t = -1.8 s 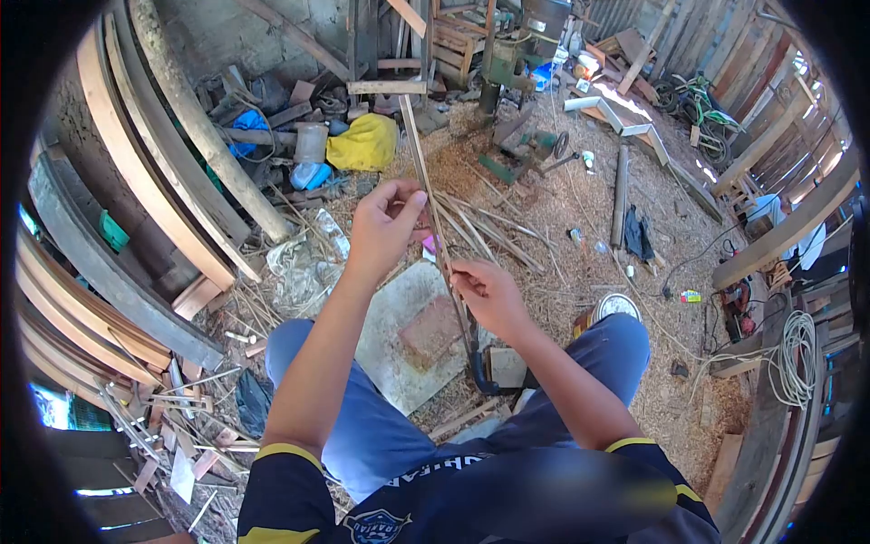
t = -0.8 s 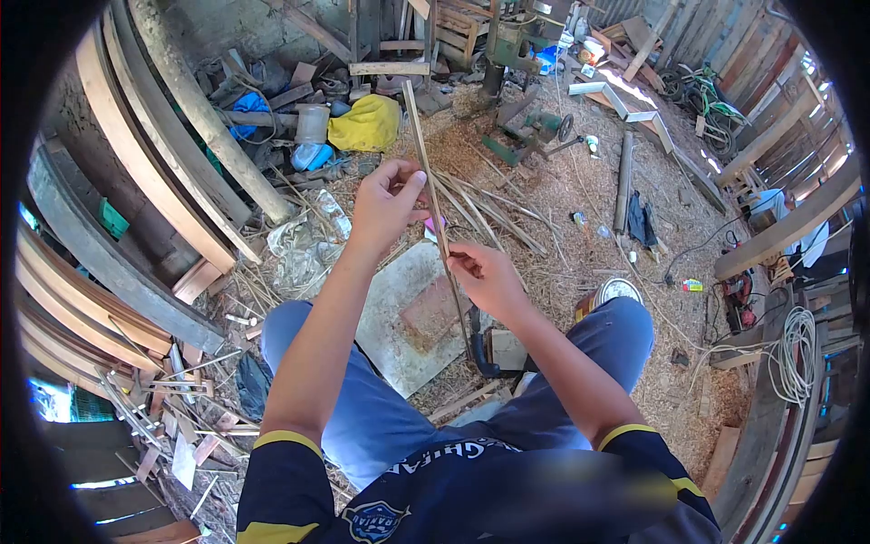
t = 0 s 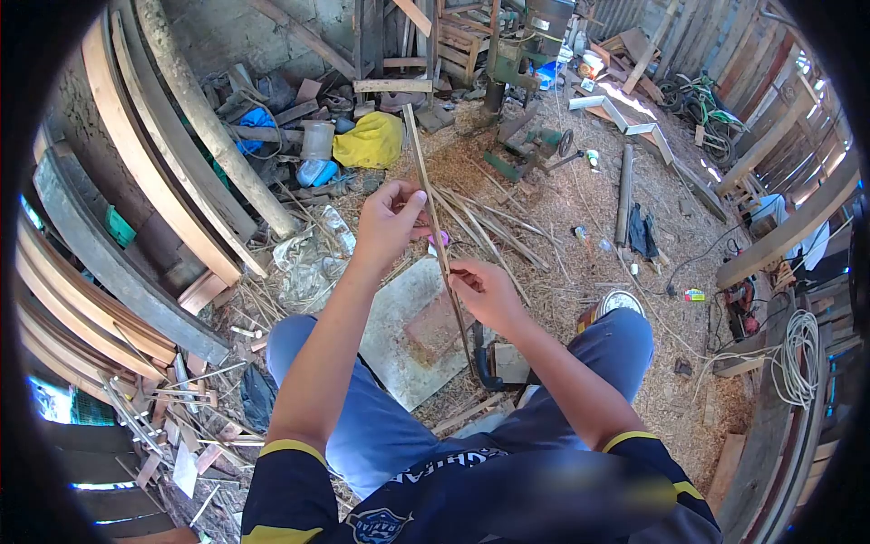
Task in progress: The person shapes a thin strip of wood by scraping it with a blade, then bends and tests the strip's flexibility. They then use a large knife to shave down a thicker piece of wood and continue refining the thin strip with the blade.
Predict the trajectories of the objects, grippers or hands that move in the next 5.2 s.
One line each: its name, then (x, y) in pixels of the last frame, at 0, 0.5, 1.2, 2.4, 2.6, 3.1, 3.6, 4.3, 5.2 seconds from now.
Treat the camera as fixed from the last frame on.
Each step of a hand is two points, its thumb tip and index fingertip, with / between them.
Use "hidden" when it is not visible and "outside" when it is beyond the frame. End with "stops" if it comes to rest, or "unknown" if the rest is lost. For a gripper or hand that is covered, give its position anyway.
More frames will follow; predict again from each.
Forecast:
thin wooden strip: (436, 231) (449, 242) (439, 219) (429, 209) (426, 211) (319, 253) (189, 339) (128, 399) (175, 314)
thin wooden strip: (434, 231) (428, 238) (415, 209) (424, 209) (420, 212) (315, 256) (187, 341) (128, 401) (173, 316)
left hand: (421, 194)/(422, 191) (411, 189)/(415, 186) (400, 183)/(403, 181) (409, 190)/(413, 183) (409, 191)/(415, 183) (291, 245)/(294, 236) (163, 344)/(162, 337) (97, 402)/(93, 391) (124, 328)/(118, 311)
right hand: (453, 280)/(448, 270) (458, 270)/(451, 255) (460, 269)/(459, 253) (453, 275)/(454, 260) (450, 275)/(450, 261) (375, 310)/(371, 297) (265, 374)/(253, 359) (220, 409)/(198, 391) (279, 310)/(266, 295)

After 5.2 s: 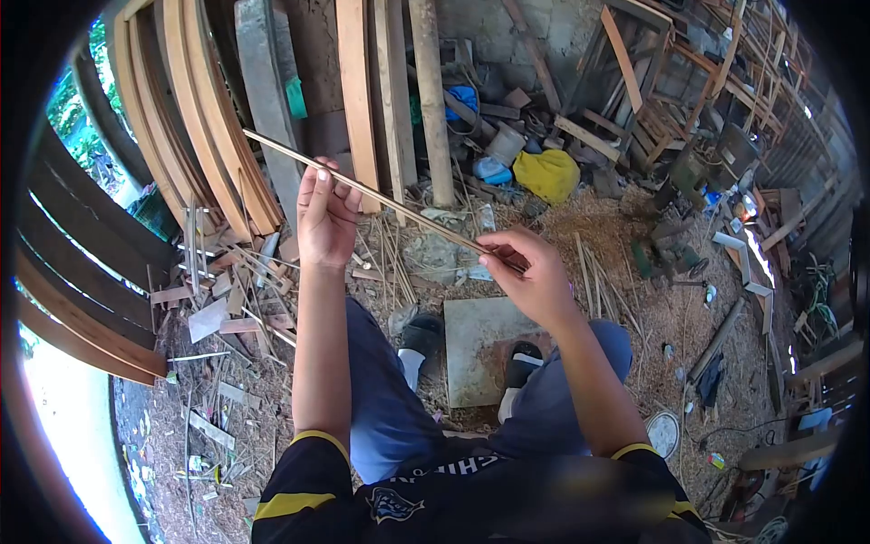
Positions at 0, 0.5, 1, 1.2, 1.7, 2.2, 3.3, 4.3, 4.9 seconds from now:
thin wooden strip: (390, 203) (400, 217) (387, 228) (390, 228) (427, 232) (406, 232) (402, 226) (457, 274) (478, 274)
thin wooden strip: (387, 203) (397, 218) (385, 229) (388, 229) (424, 232) (405, 232) (399, 226) (455, 276) (475, 276)
left hand: (318, 177)/(322, 161) (311, 194)/(318, 181) (323, 206)/(325, 197) (352, 211)/(353, 202) (416, 226)/(418, 217) (349, 192)/(365, 179) (346, 171)/(343, 155) (462, 281)/(461, 266) (497, 285)/(487, 278)
right hand: (486, 260)/(482, 243) (498, 263)/(495, 245) (489, 277)/(493, 266) (490, 285)/(494, 272) (483, 295)/(484, 296) (453, 297)/(453, 307) (459, 294)/(456, 307) (492, 291)/(502, 292) (530, 292)/(539, 283)

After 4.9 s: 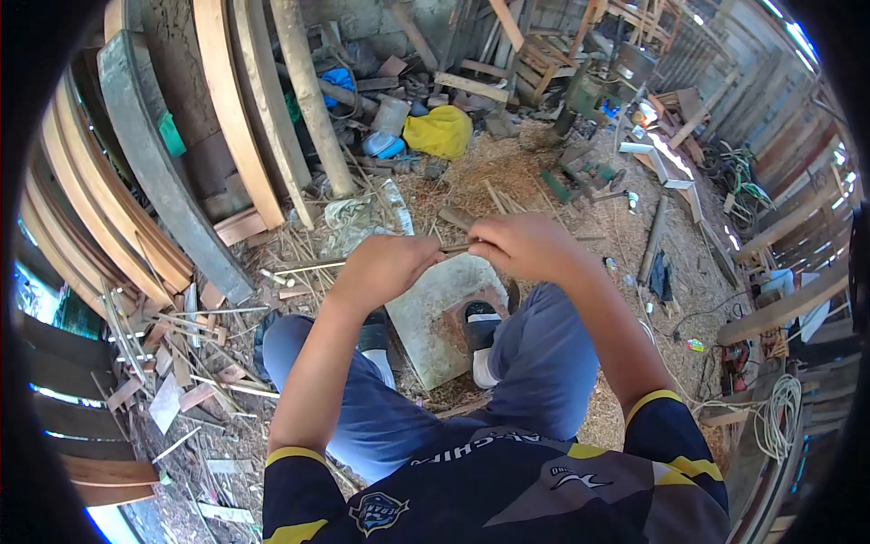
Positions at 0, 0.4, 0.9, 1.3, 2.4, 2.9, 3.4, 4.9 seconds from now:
thin wooden strip: (415, 254) (450, 246) (483, 256) (469, 246) (446, 309) (440, 305) (435, 311) (432, 292)
thin wooden strip: (412, 257) (446, 249) (479, 258) (466, 246) (446, 307) (438, 303) (436, 307) (433, 290)
machete with black handle: (513, 291) (513, 291) (513, 291) (513, 291) (514, 320) (523, 313) (543, 315) (507, 297)
left hand: (438, 259)/(425, 255) (463, 255)/(449, 246) (500, 266)/(491, 253) (476, 252)/(463, 248) (444, 308)/(437, 309) (446, 307)/(441, 306) (453, 309)/(449, 308) (446, 295)/(442, 295)
right hand: (476, 254)/(480, 242) (587, 254)/(589, 237) (608, 271)/(616, 261) (571, 248)/(572, 238) (501, 365)/(502, 355) (517, 348)/(523, 339) (541, 335)/(553, 333) (513, 328)/(514, 327)

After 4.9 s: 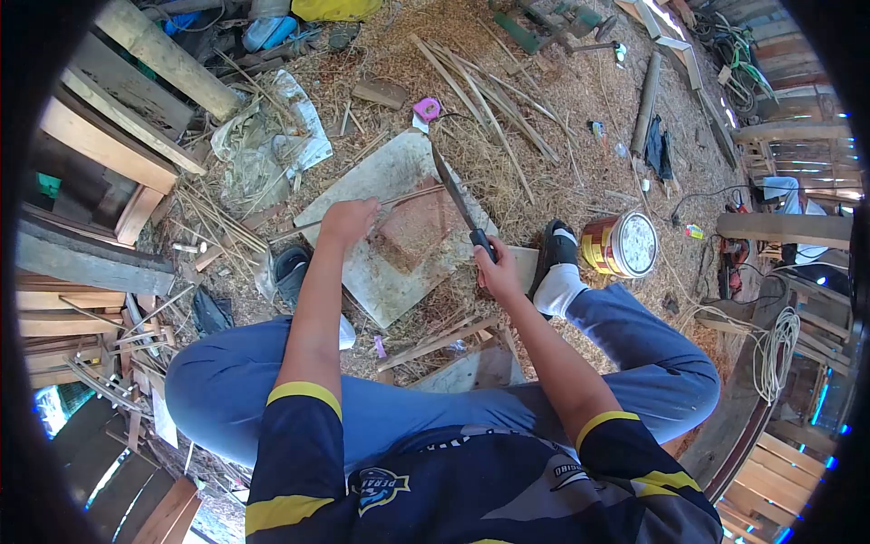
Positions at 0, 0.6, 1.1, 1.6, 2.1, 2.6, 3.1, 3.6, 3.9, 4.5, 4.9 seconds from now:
thin wooden strip: (356, 211) (358, 211) (359, 212) (359, 211) (360, 212) (361, 214) (361, 217) (363, 216) (363, 214) (365, 216) (379, 212)
machete with black handle: (459, 204) (459, 201) (455, 197) (452, 194) (454, 195) (454, 197) (454, 201) (454, 202) (456, 202) (490, 204) (489, 212)
right hand: (474, 247)/(475, 241) (473, 242)/(475, 238) (468, 237)/(468, 236) (460, 228)/(459, 230) (464, 229)/(461, 233) (466, 231)/(465, 239) (462, 236)/(461, 239) (463, 242)/(463, 245) (466, 238)/(462, 243) (482, 239)/(482, 240) (482, 255)/(490, 244)

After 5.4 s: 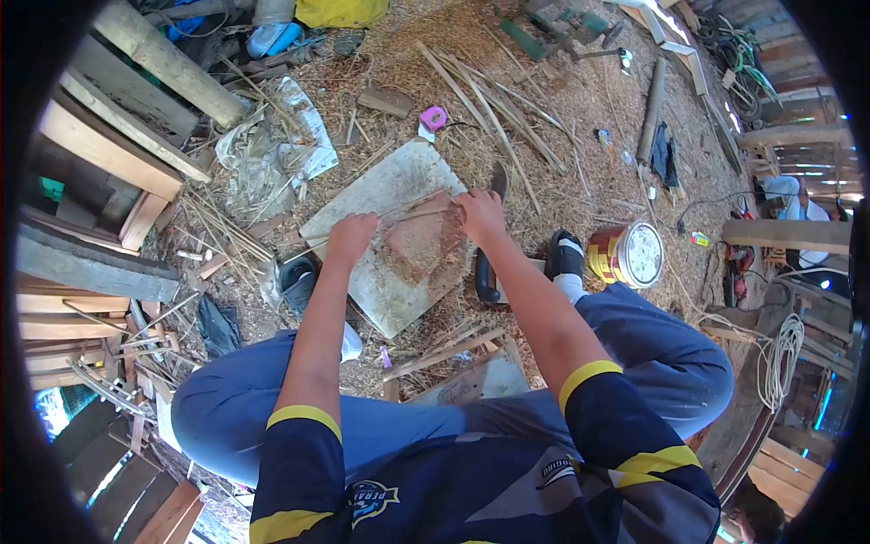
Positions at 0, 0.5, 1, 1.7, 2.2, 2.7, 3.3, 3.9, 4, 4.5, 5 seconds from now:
thin wooden strip: (387, 220) (382, 217) (377, 219) (383, 230) (345, 194) (395, 83) (371, 203) (363, 215) stops
thin wooden strip: (360, 224) (342, 175) (357, 171) stops
machete with black handle: (491, 228) (491, 228) (491, 228) (492, 219) (505, 209) (539, 151) (485, 182) (452, 180) (447, 181) (441, 188) (440, 185)
left hand: (376, 226)/(370, 225) (375, 159)/(371, 146) (436, 217)/(431, 213) (416, 212)/(413, 210) (436, 183)/(427, 176) (480, 114)/(466, 104) (401, 199)/(396, 198) (401, 208)/(407, 200) stops
right hand: (462, 210)/(458, 201) (476, 217)/(472, 213) (479, 212)/(474, 204) (475, 274)/(492, 257) (492, 242)/(497, 250) (538, 193)/(523, 208) (484, 227)/(484, 238) (455, 215)/(460, 228) (455, 215)/(458, 231) stops

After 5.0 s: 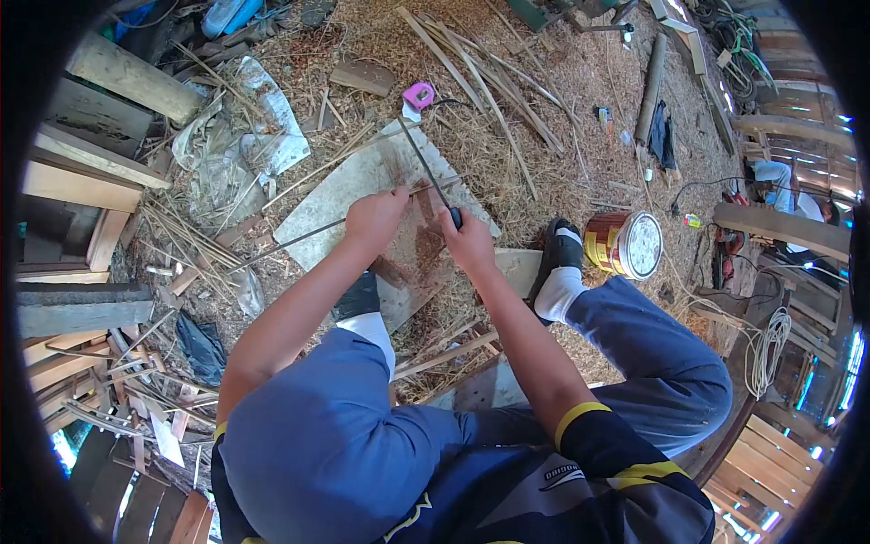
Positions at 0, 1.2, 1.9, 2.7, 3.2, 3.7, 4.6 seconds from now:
thin wooden strip: (348, 218) (353, 215) (349, 219) (472, 123) (730, 283) (724, 321) (709, 317)
machete with black handle: (430, 175) (431, 172) (427, 172) hidden (748, 330) (696, 346) (686, 355)
left hand: (392, 206)/(394, 200) (389, 205)/(392, 201) (395, 205)/(391, 202) (510, 139)/(478, 102) (710, 308)/(695, 328) (707, 358)/(711, 338) (700, 348)/(696, 334)
right hand: (443, 210)/(454, 225) (442, 204)/(453, 217) (440, 203)/(452, 218) (740, 256)/(743, 218) (738, 353)/(760, 343) (708, 339)/(725, 337) (703, 329)/(718, 329)

